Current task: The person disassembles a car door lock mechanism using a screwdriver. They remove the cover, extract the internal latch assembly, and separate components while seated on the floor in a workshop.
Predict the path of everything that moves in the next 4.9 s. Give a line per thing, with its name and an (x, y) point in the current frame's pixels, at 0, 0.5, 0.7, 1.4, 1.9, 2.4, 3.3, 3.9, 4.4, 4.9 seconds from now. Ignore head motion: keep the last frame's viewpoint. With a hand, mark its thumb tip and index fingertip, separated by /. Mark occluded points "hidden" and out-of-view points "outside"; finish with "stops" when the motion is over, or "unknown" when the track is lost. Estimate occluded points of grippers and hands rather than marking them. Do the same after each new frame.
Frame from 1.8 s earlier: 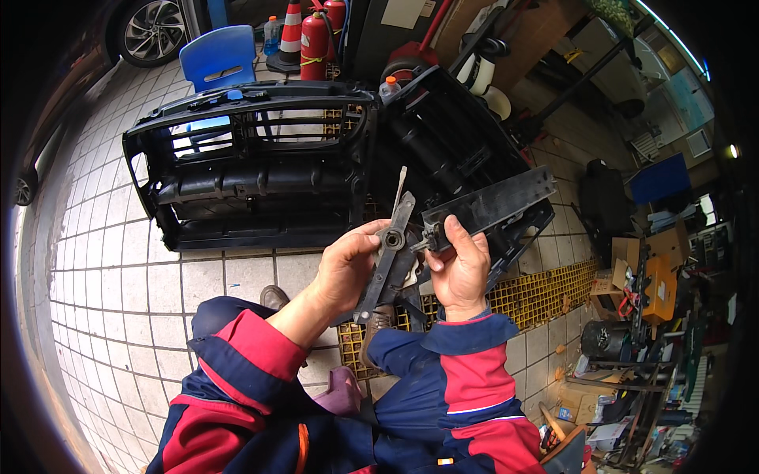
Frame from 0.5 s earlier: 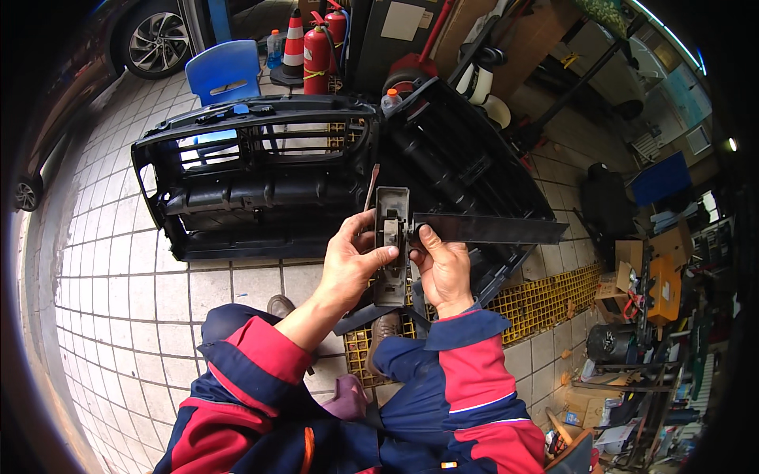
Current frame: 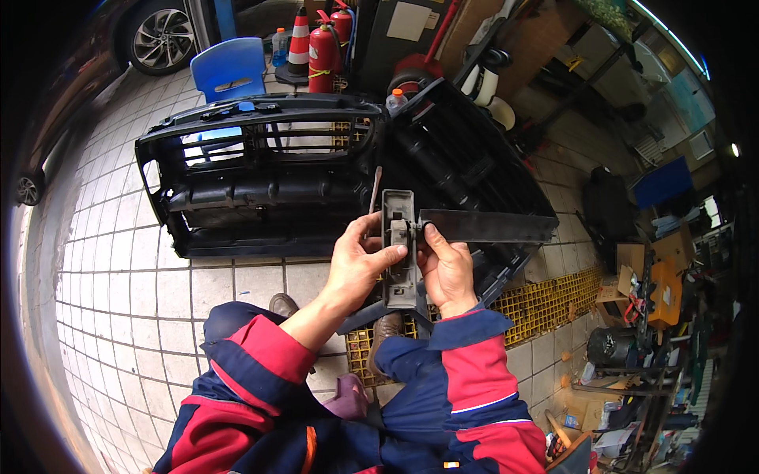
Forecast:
grey plastic latch housing: (400, 249) (404, 247) (405, 247) (383, 217) (290, 200) (309, 304) (280, 288) (250, 262) (249, 248) (255, 249)
green-handled flathead screwdriver: (374, 199) (378, 202) (379, 203) (346, 211) (270, 218) (284, 292) (242, 255) (217, 230) (227, 214) (237, 211)
long black plastic slat: (486, 226) (490, 227) (490, 226) (368, 247) (286, 261) (295, 268) (339, 271) (373, 136) (378, 188) (395, 209)
left hand: (403, 250)/(387, 215) (404, 246)/(384, 219) (406, 247)/(385, 219) (379, 249)/(369, 209) (295, 228)/(283, 195) (310, 321)/(301, 274) (278, 317)/(271, 285) (241, 254)/(251, 238) (237, 237)/(256, 228) (238, 230)/(271, 228)
right hand: (430, 228)/(428, 218) (433, 224)/(427, 222) (433, 225)/(426, 221) (436, 228)/(412, 223) (343, 209)/(326, 207) (349, 236)/(351, 240) (348, 246)/(349, 245) (342, 188)/(344, 186) (312, 222)/(316, 212) (320, 222)/(319, 217)

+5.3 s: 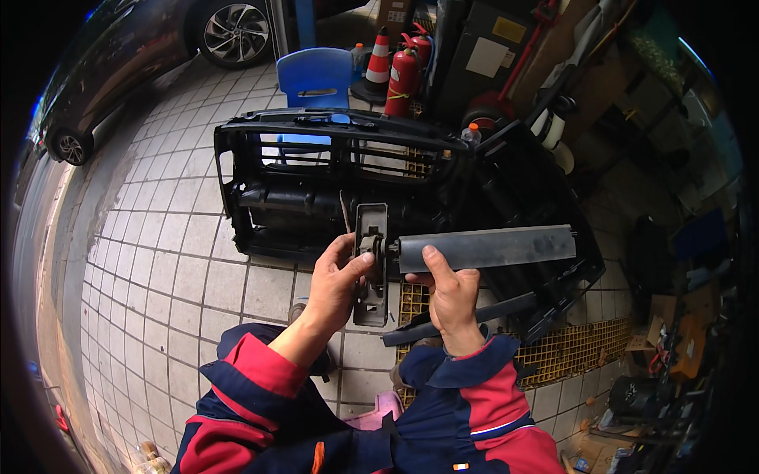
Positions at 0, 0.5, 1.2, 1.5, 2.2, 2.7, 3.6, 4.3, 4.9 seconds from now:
grey plastic latch housing: (371, 263) (371, 266) (377, 270) (378, 272) (376, 273) (381, 274) (382, 269) (393, 277) (398, 278)
green-handled flathead screwdriver: (347, 220) (358, 227) (364, 228) (363, 230) (385, 221) (386, 222) (366, 223) (373, 226) (365, 248)
long black plastic slat: (486, 248) (484, 243) (500, 257) (502, 254) (510, 263) (510, 271) (495, 257) (492, 251) (485, 247)
left hand: (369, 254)/(369, 237) (360, 244)/(378, 252) (364, 247)/(381, 251) (368, 249)/(382, 250) (359, 251)/(401, 251) (366, 254)/(399, 250) (384, 259)/(379, 243) (398, 273)/(382, 248) (411, 287)/(381, 247)
right hand: (429, 247)/(426, 244) (424, 247)/(418, 245) (445, 249)/(451, 232) (443, 262)/(445, 226) (464, 258)/(469, 223) (452, 264)/(454, 231) (420, 255)/(423, 239) (431, 245)/(431, 237) (434, 238)/(431, 240)

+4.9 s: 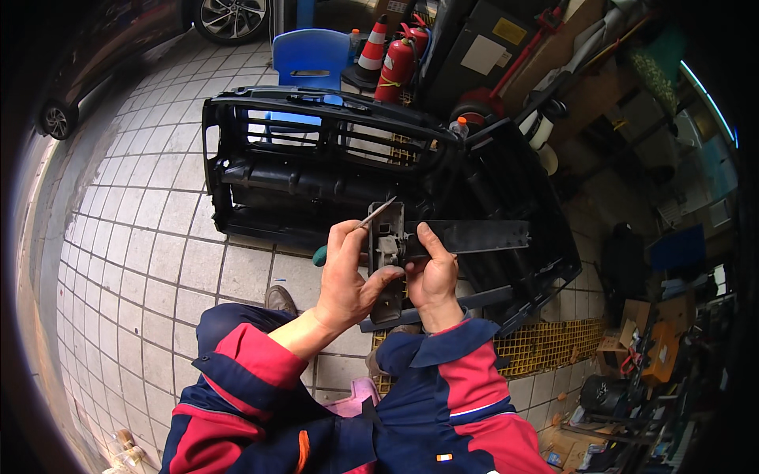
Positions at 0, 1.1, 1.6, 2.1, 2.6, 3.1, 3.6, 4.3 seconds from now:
grey plastic latch housing: (388, 261) (387, 252) (391, 250) (389, 255) (342, 237) (315, 239) (319, 232) (346, 250)
green-handled flathead screwdriver: (356, 229) (352, 225) (352, 227) (361, 237) (317, 175) (316, 170) (316, 164) (343, 181)
long black plastic slat: (472, 236) (468, 220) (474, 220) (466, 214) (427, 191) (413, 202) (417, 215) (453, 221)
left hand: (401, 270)/(372, 229) (398, 269)/(374, 226) (401, 278)/(376, 232) (398, 281)/(382, 239) (347, 223)/(346, 212) (314, 222)/(326, 209) (327, 236)/(321, 202) (341, 228)/(357, 221)
right hand: (424, 223)/(421, 225) (417, 228)/(405, 221) (430, 239)/(420, 232) (425, 234)/(416, 225) (376, 267)/(385, 274) unknown

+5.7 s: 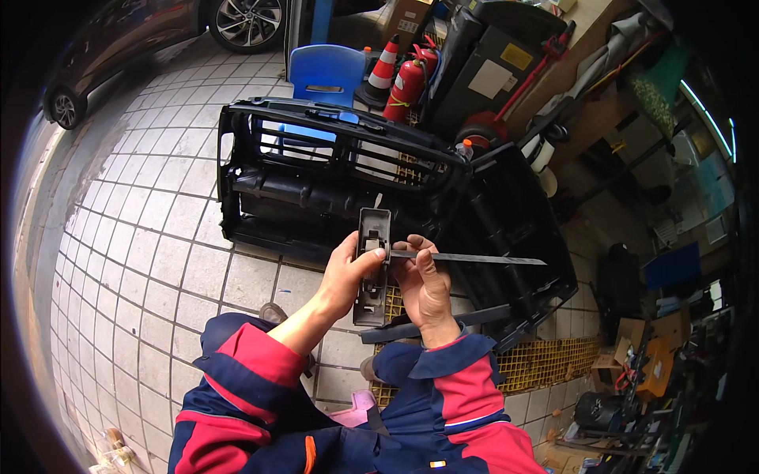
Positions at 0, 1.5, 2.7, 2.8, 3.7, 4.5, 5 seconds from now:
grey plastic latch housing: (372, 267) (370, 267) (351, 258) (354, 258) (365, 276) (381, 281) (393, 281)
green-handled flathead screwdriver: (377, 204) (371, 204) (372, 261) (377, 261) (409, 255) (414, 253) (436, 264)
long black plastic slat: (468, 257) (467, 257) (486, 255) (487, 254) (500, 371) (491, 381) hidden
left hand: (380, 250)/(381, 245) (371, 246)/(378, 240) (339, 226)/(376, 232) (340, 225)/(383, 234) (355, 238)/(400, 253) (376, 245)/(407, 261) (389, 241)/(430, 260)
right hand: (427, 252)/(413, 238) (419, 251)/(408, 249) (477, 244)/(452, 249) (484, 241)/(456, 247) (466, 387)/(471, 389) (459, 392)/(458, 396) (440, 321)/(453, 275)

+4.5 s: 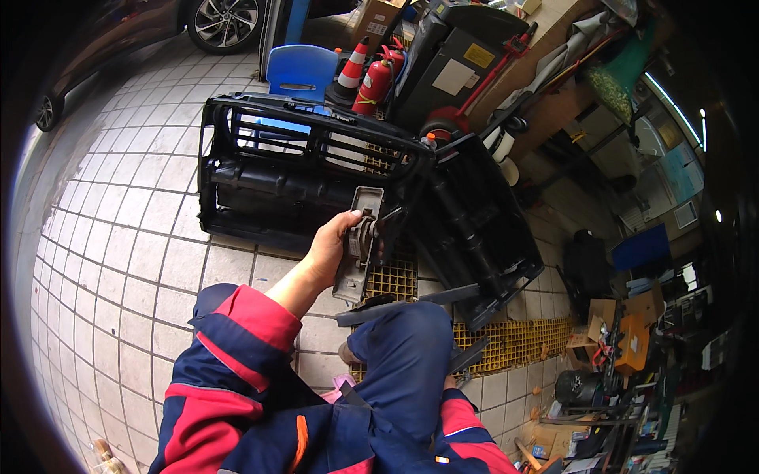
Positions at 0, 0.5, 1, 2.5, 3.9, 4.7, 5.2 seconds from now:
grey plastic latch housing: (359, 244) (371, 240) (352, 228) (385, 235) (373, 229) (402, 234) (416, 263)
green-handled flathead screwdriver: (388, 218) (408, 223) (406, 245) (414, 252) (425, 247) (454, 258) (464, 302)
left hand: (353, 211)/(381, 226) (366, 204)/(402, 221) (337, 207)/(365, 209) (381, 234)/(382, 231) (384, 227)/(390, 216) (393, 238)/(407, 219) (403, 262)/(423, 251)
right hand: (438, 370)/(437, 374) (414, 285)/(423, 244) (392, 229)/(386, 233) (400, 241)/(394, 241) (386, 251)/(396, 234) (424, 249)/(428, 240) (432, 293)/(440, 277)

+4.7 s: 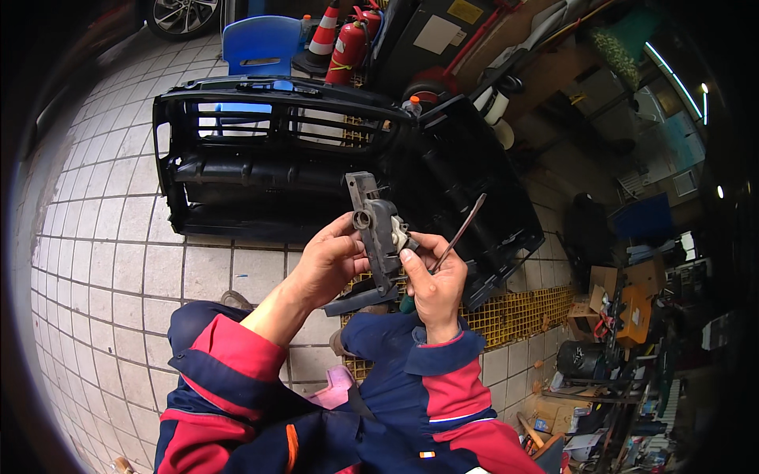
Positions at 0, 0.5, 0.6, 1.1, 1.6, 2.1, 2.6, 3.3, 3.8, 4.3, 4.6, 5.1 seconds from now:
grey plastic latch housing: (376, 233) (394, 272) (389, 274) (379, 268) (384, 268) (390, 272) (386, 275) (407, 284) (383, 271) (368, 248) (372, 252) (371, 256)
green-handled flathead screwdriver: (441, 260) (454, 317) (455, 323) (439, 333) (438, 334) (434, 328) (423, 331) (429, 328) (437, 309) (430, 261) stops
left hand: (363, 242)/(381, 213) (377, 273)/(403, 255) (368, 273)/(401, 251) (356, 267)/(389, 240) (360, 264)/(389, 239) (369, 268)/(392, 245) (367, 277)/(396, 251) (396, 294)/(400, 265) (356, 247)/(370, 250) (333, 237)/(351, 237) (334, 239)/(355, 237) (333, 245)/(358, 232)
right hand: (404, 251)/(409, 237) (414, 309)/(425, 286) (410, 315)/(428, 287) (389, 327)/(406, 301) (399, 324)/(411, 300) (418, 312)/(414, 296) (415, 315)/(406, 303) (423, 310)/(409, 282) (416, 289)/(411, 271) (417, 242)/(404, 236) (419, 248)/(404, 242) (420, 255)/(404, 244)

